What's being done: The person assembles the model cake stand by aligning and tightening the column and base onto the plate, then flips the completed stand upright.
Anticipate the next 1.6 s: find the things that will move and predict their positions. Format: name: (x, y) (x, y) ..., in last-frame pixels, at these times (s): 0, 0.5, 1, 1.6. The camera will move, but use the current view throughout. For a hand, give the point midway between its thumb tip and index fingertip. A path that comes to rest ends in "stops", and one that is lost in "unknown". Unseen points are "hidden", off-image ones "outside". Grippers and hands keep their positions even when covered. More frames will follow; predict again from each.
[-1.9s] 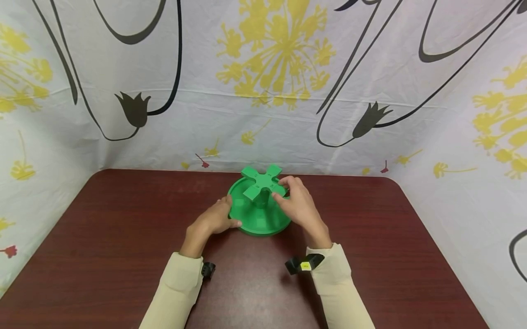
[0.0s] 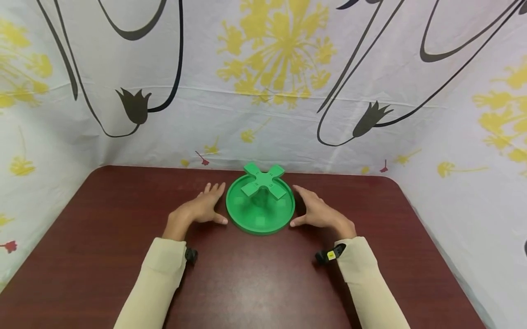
green cross-shaped base with column: (264, 179) (264, 179) (267, 167) hidden
left hand: (231, 201) (240, 200) (240, 194) unknown

